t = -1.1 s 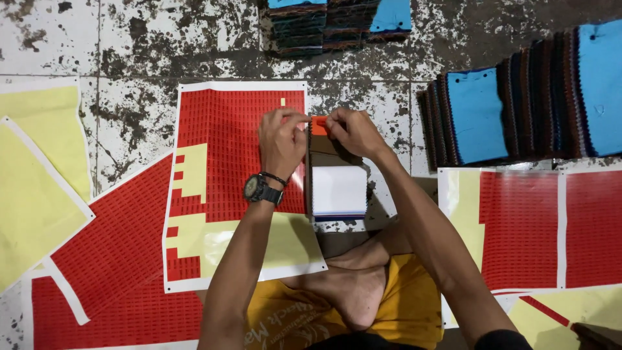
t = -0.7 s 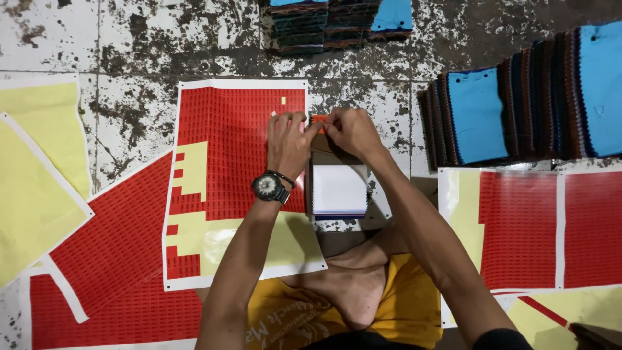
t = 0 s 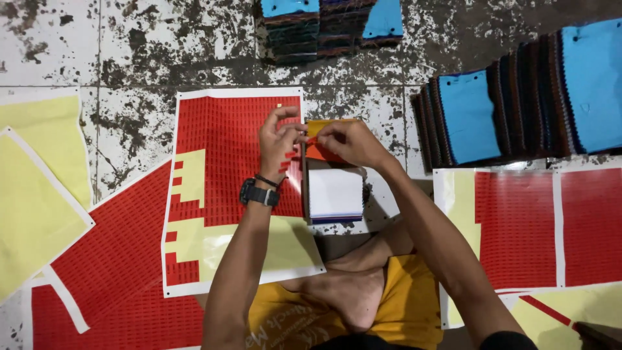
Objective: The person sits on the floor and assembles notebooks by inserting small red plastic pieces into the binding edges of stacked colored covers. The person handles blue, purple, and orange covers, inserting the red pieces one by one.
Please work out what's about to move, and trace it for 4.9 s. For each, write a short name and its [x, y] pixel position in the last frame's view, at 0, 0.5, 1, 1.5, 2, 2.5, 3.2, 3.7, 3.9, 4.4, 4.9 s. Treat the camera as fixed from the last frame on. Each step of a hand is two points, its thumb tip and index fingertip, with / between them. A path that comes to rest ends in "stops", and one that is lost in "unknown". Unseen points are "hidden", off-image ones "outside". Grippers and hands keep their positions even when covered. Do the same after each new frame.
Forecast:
small red sticker: [311, 141] [315, 129] [315, 130] hidden hidden hidden hidden hidden hidden hidden hidden
small red sticker: hidden hidden hidden hidden [312, 146] [318, 128] hidden hidden hidden hidden hidden
small red sticker: hidden hidden hidden hidden hidden hidden hidden [311, 150] [318, 132] [315, 124] hidden
left hand: [294, 133]/[295, 108] [291, 138]/[302, 131] [301, 139]/[315, 131] [287, 133]/[294, 117] [298, 118]/[301, 109] [302, 141]/[313, 129] [289, 128]/[292, 115] [306, 108]/[308, 105] [284, 116]/[287, 106] [304, 136]/[312, 129] [284, 133]/[292, 121]
right hand: [323, 144]/[319, 141] [321, 134]/[319, 133] [325, 135]/[327, 126] [326, 138]/[328, 136] [322, 149]/[318, 148] [322, 132]/[319, 130] [330, 136]/[331, 136] [318, 151]/[314, 151] [326, 139]/[322, 139] [322, 133]/[321, 135] [327, 125]/[328, 126]

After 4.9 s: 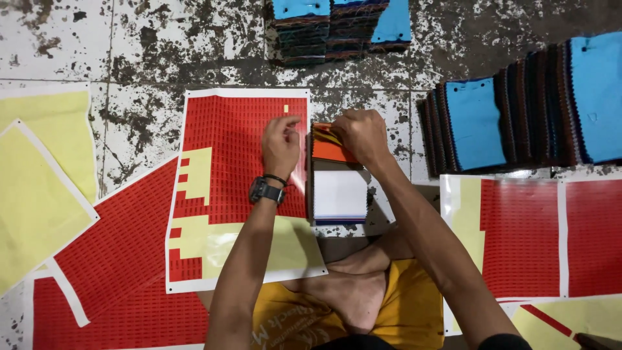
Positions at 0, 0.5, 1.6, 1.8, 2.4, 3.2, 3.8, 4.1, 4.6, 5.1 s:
small red sticker: hidden hidden [320, 149] [321, 150] [320, 129] [323, 128] hidden hidden hidden hidden
left hand: [291, 134]/[299, 121] [294, 127]/[301, 118] [320, 102]/[325, 101] [319, 107]/[324, 102] [301, 137]/[309, 133] [301, 140]/[312, 125] [301, 133]/[311, 124] [303, 133]/[316, 124] [313, 125]/[325, 127] [310, 120]/[317, 119]
right hand: [334, 127]/[335, 128] [337, 126]/[338, 126] [324, 154]/[320, 150] [324, 156]/[322, 154] [327, 139]/[327, 141] [339, 127]/[339, 129] [337, 126]/[341, 129] [338, 131]/[340, 132] [337, 140]/[338, 135] [337, 136]/[333, 121]

